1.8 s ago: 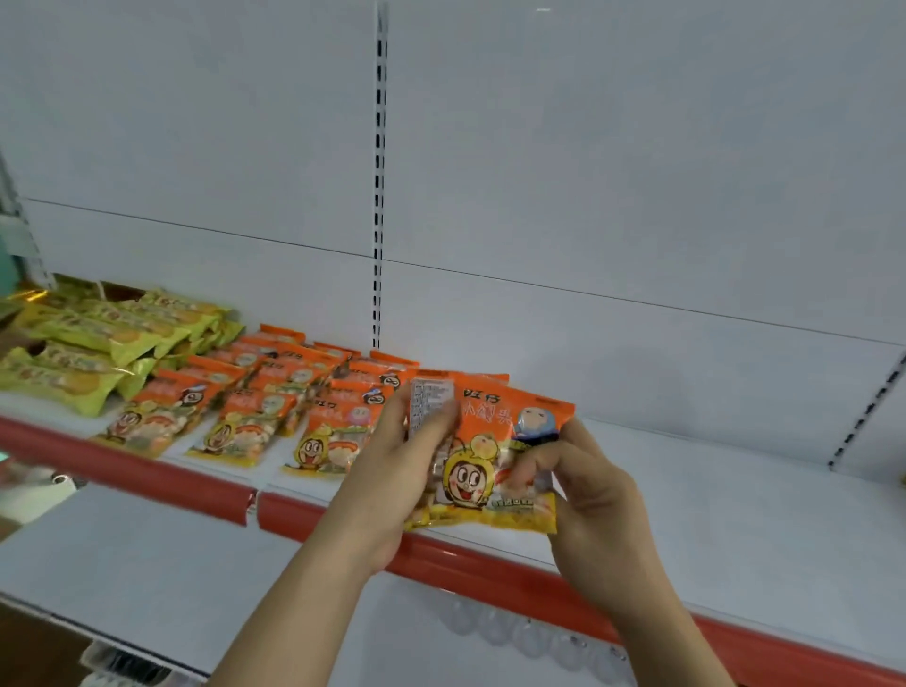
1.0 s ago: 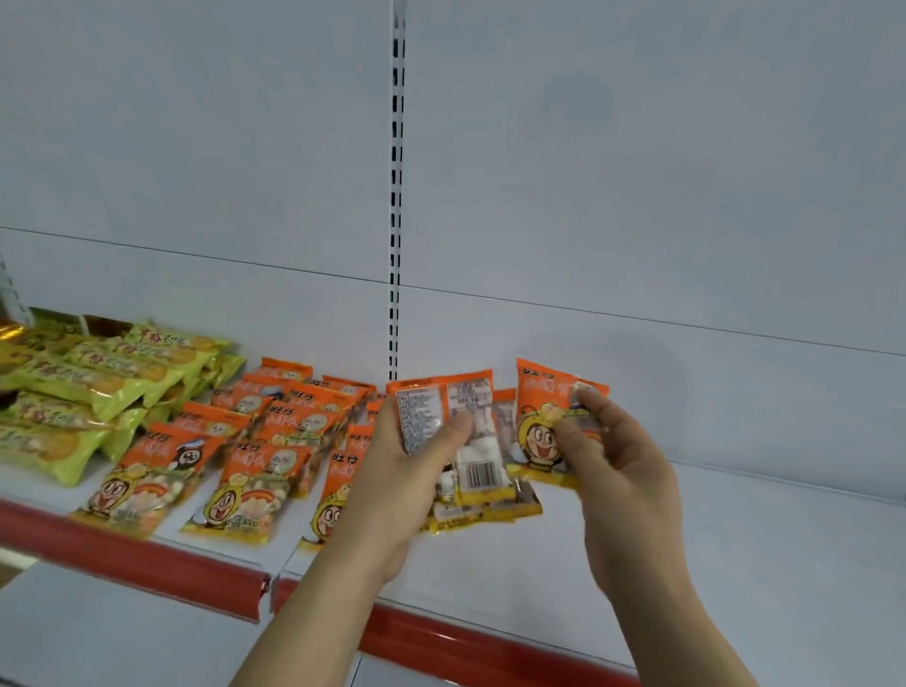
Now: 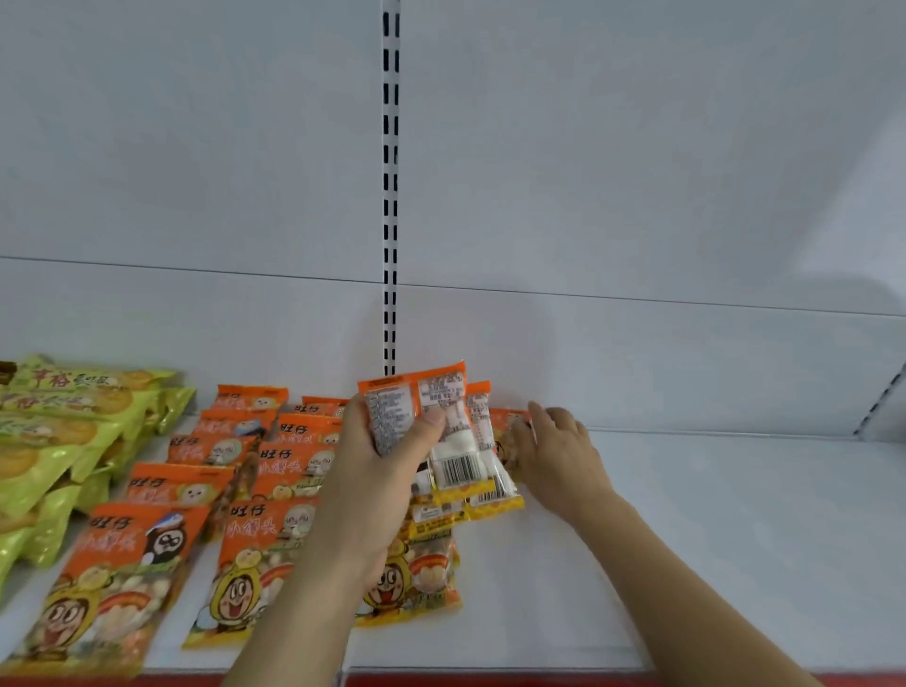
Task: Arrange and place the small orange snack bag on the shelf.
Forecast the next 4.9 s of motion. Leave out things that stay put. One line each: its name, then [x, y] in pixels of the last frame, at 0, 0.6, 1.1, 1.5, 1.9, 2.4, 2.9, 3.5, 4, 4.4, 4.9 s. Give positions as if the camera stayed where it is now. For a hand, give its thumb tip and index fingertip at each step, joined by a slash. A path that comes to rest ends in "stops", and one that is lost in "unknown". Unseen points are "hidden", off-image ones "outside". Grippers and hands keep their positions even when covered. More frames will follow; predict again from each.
small orange snack bag: hidden [552, 414] [559, 440] [566, 452] [520, 453] [515, 443] hidden hidden [553, 443] stops
small orange snack bag: hidden hidden hidden hidden hidden hidden [571, 464] [672, 445] [671, 456] [549, 485] [583, 483]
small orange snack bag: hidden hidden hidden hidden hidden hidden hidden hidden hidden [438, 427] [484, 443]
bunch of small orange snack bags: [432, 439] [474, 461] [469, 446] [466, 448] [419, 442] [443, 447] [453, 452] [441, 415] [450, 417] [418, 431] [449, 446]
left hand: [441, 408]/[422, 385] [486, 396]/[465, 368] [475, 406]/[434, 363] [487, 416]/[448, 373] [413, 415]/[385, 383] [440, 421]/[408, 384] [459, 392]/[449, 374] [472, 402]/[420, 358] [451, 410]/[406, 361] [426, 424]/[382, 374] [480, 431]/[422, 375]
right hand: [523, 424]/[525, 413] [555, 431]/[546, 434] [518, 470]/[506, 466] [542, 453]/[557, 396] [511, 454]/[522, 421] [498, 463]/[524, 421] [514, 449]/[516, 423] [513, 431]/[515, 413] [552, 444]/[567, 410] [512, 479]/[528, 431] [535, 447]/[537, 422]

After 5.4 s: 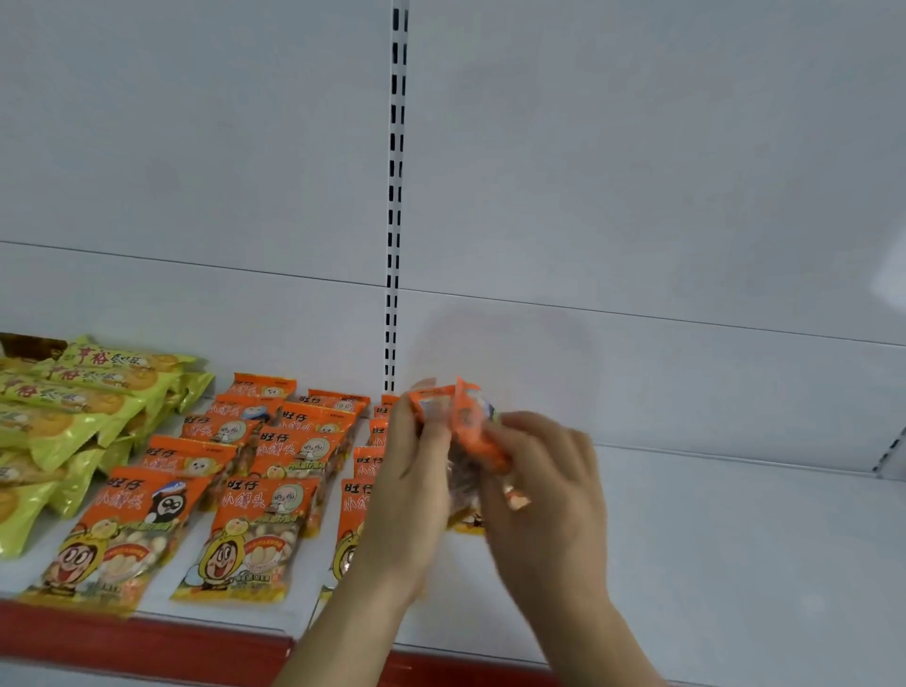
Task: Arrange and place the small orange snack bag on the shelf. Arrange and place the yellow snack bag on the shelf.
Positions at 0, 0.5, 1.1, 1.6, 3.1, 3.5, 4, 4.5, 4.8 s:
small orange snack bag: [481, 432] [460, 462] [503, 492] [505, 507] hidden [494, 470] stops
bunch of small orange snack bags: [442, 446] [431, 412] [419, 452] [435, 470] [523, 516] [511, 544] [514, 563] stops
left hand: [442, 399]/[458, 386] [458, 407]/[425, 373] [402, 411]/[404, 417] [420, 418]/[401, 402] [500, 429]/[518, 423] [484, 529]/[481, 513] [494, 531]/[479, 488] [835, 645]/[753, 550] outside
right hand: [490, 458]/[484, 428] [476, 479]/[477, 414] [500, 523]/[510, 462] [496, 521]/[517, 461] [519, 559]/[531, 480] [513, 585]/[513, 526] [530, 577]/[552, 507] outside outside

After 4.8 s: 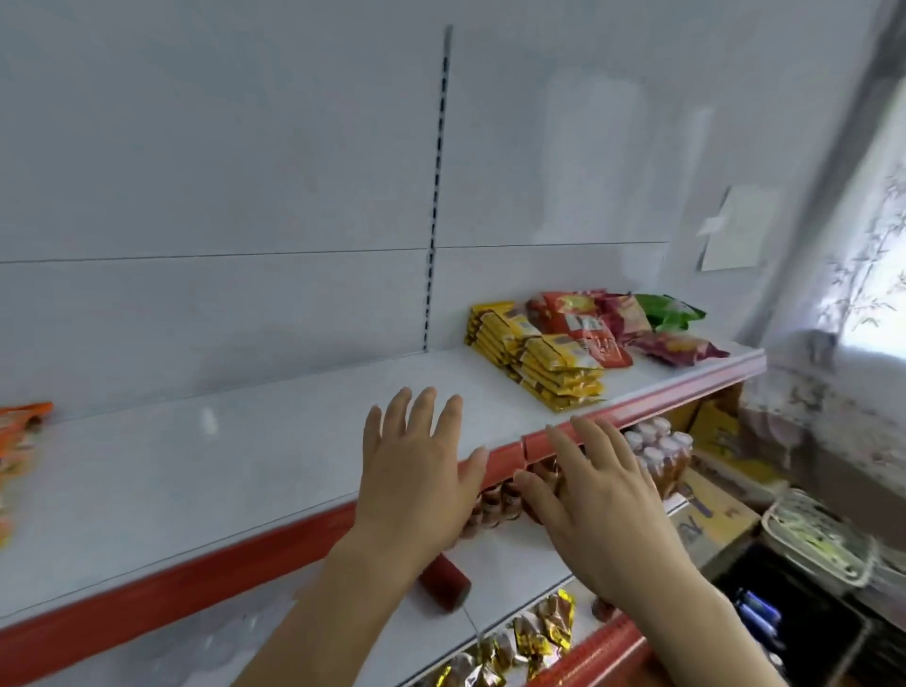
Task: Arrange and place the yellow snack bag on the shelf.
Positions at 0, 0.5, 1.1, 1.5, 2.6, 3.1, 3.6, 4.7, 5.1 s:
yellow snack bag: hidden hidden hidden hidden [395, 378] [287, 343] [109, 376] outside outside
yellow snack bag: hidden hidden hidden hidden hidden hidden hidden [70, 325] outside
bunch of yellow snack bags: [561, 368] [561, 368] [561, 363] [557, 369] [292, 449] [188, 424] [33, 432] [59, 425] [27, 430]
left hand: [482, 436]/[456, 381] [573, 361]/[549, 338] [564, 348]/[541, 333] [554, 346]/[517, 350] [296, 403]/[267, 397] [183, 378]/[153, 372] outside [3, 387]/outside outside/[1, 365]
right hand: [522, 470]/[545, 417] [611, 364]/[617, 342] [575, 347]/[590, 369] [581, 348]/[583, 355] [363, 419]/[362, 403] [288, 376]/[285, 346] [158, 410]/[157, 402] [180, 348]/[199, 345] [88, 410]/[80, 381]

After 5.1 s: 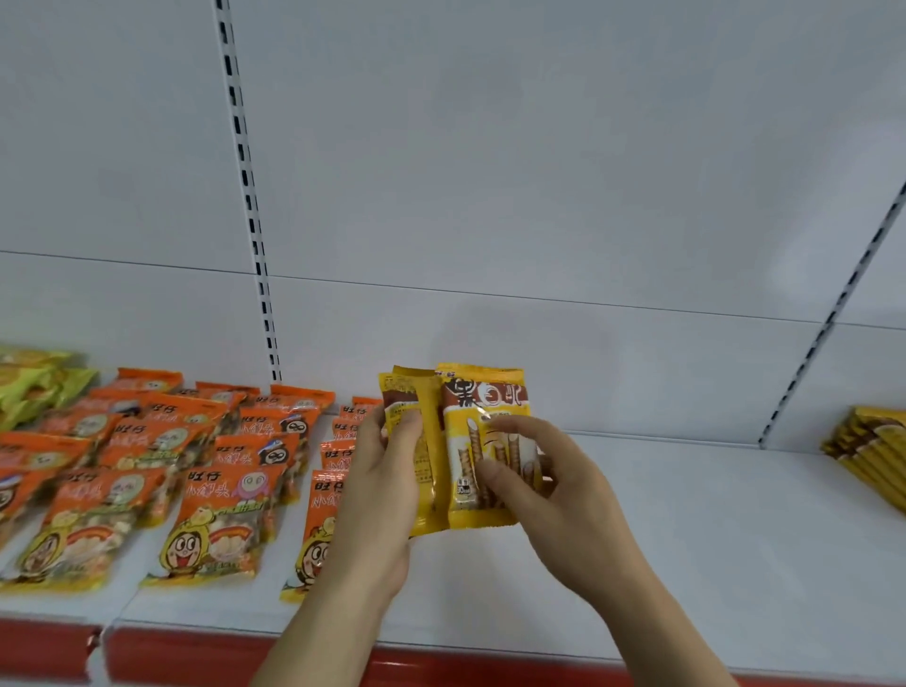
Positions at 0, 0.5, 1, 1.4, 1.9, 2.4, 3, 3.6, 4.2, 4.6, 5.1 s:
yellow snack bag: [488, 442] [468, 441] [468, 451] [468, 460] [469, 475] stops
yellow snack bag: hidden hidden [466, 434] [490, 402] [515, 398] [472, 430] hidden hidden hidden [461, 462] [461, 462]
yellow snack bag: hidden hidden [398, 404] [427, 424] [384, 421] [398, 426] [452, 403] [493, 413] [443, 440] [506, 397] [479, 425]
bunch of yellow snack bags: [416, 446] [382, 431] [390, 432] [410, 434] [369, 429] [372, 431] [427, 451] [424, 455] [378, 421] [394, 442] [409, 444]
left hand: [417, 409]/[421, 390] [353, 396]/[328, 378] [384, 390]/[377, 377] [406, 398]/[393, 377] [360, 377]/[328, 368] [366, 383]/[336, 369] [389, 383]/[430, 385] [408, 402]/[412, 388] [413, 412]/[394, 392] [368, 380]/[357, 371] [367, 406]/[368, 385]
right hand: [487, 461]/[487, 431] [487, 438]/[480, 429] [478, 427]/[492, 419] [481, 411]/[489, 403] [539, 402]/[545, 373] [487, 417]/[489, 407] [456, 438]/[451, 409] [532, 407]/[527, 390] [483, 401]/[529, 353] [541, 393]/[516, 380] [487, 401]/[496, 388]

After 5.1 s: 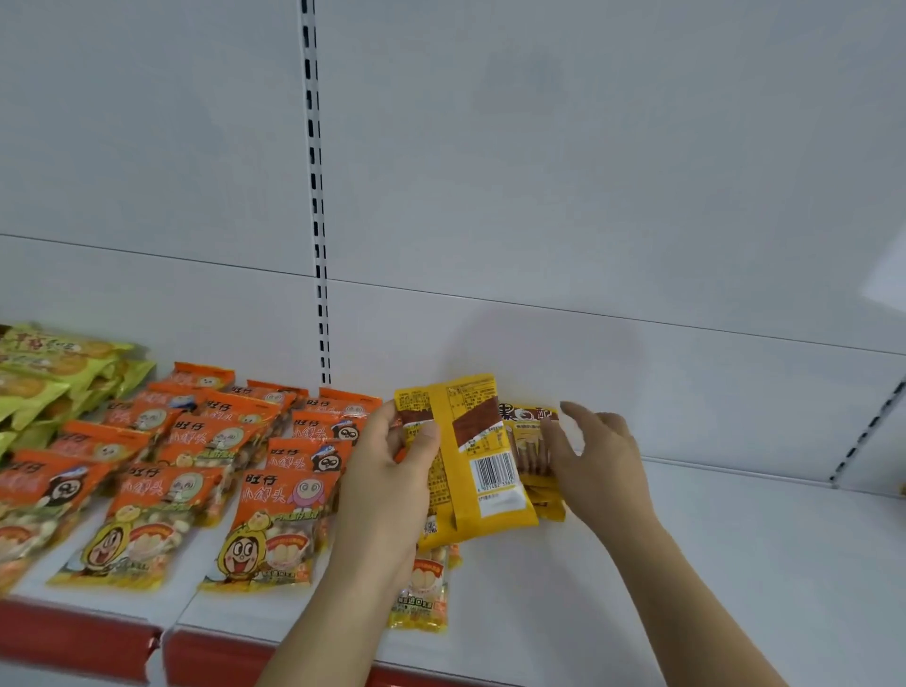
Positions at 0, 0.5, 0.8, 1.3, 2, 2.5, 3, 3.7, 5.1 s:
yellow snack bag: [532, 442] [528, 451] [525, 458] [519, 470] [519, 470] hidden hidden hidden hidden
bunch of yellow snack bags: [464, 459] [530, 425] [527, 436] [517, 422] stops
bunch of yellow snack bags: outside outside outside outside outside outside outside outside [491, 561]
left hand: [430, 418]/[431, 397] [509, 420]/[522, 401] [496, 423]/[483, 378] [503, 456]/[500, 431] [760, 494]/[733, 449] outside outside outside [585, 572]/[523, 496]
right hand: [547, 419]/[553, 406] [524, 495]/[515, 453] [552, 480]/[556, 431] [529, 444]/[536, 425] [824, 531]/[831, 490] outside outside outside [691, 669]/[687, 614]

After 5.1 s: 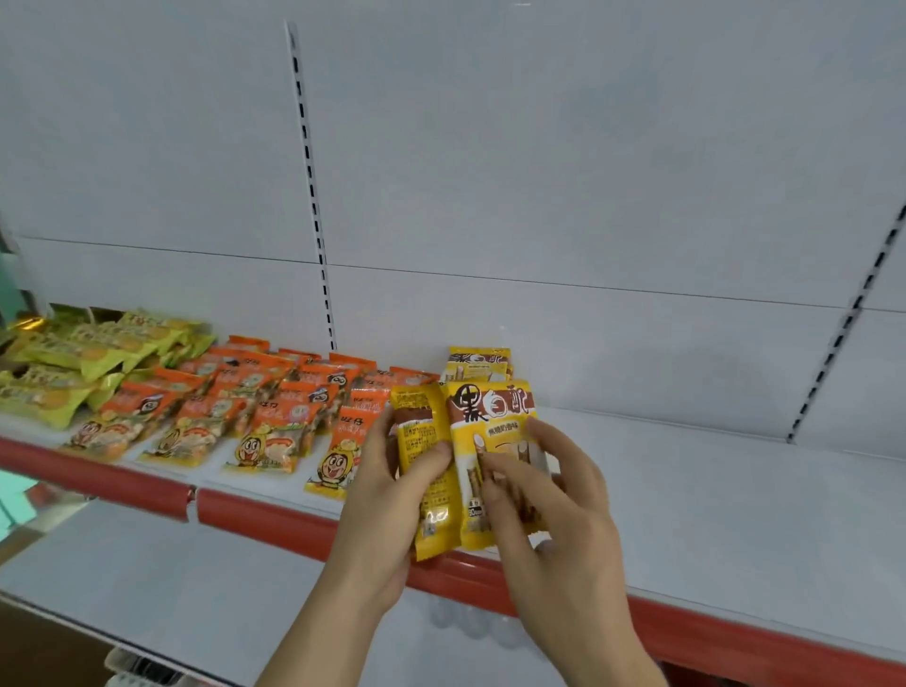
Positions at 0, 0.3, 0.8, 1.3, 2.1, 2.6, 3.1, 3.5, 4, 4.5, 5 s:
yellow snack bag: [495, 456] [496, 448] [449, 461] hidden hidden [416, 502] [416, 502] [416, 502] [416, 502] hidden hidden
yellow snack bag: hidden hidden hidden [381, 448] [403, 442] [451, 457] [438, 455] [426, 452] [411, 449] hidden hidden
yellow snack bag: hidden hidden hidden hidden hidden hidden [397, 428] [427, 412] [468, 439] [446, 456] hidden
yellow snack bag: hidden hidden hidden hidden hidden hidden hidden hidden [355, 413] [361, 422] [416, 438]
bunch of yellow snack bags: [428, 467] [414, 447] [391, 450] [398, 468] [384, 442] [386, 431] [403, 441] [418, 439] [367, 423] [375, 431] [393, 414]
left hand: [448, 442]/[419, 396] [409, 421]/[376, 378] [354, 420]/[341, 374] [370, 416]/[359, 379] [375, 407]/[362, 373] [348, 398]/[341, 363] [362, 384]/[363, 357] [377, 400]/[363, 353] [338, 393]/[317, 356] [345, 398]/[325, 362] [394, 398]/[371, 360]
right hand: [486, 486]/[486, 450] [504, 456]/[511, 418] [468, 461]/[478, 469] [388, 443]/[403, 448] [406, 445]/[413, 410] [448, 458]/[461, 451] [415, 427]/[425, 429] [408, 423]/[422, 425] [469, 429]/[481, 404] [449, 445]/[461, 428] [420, 425]/[436, 449]

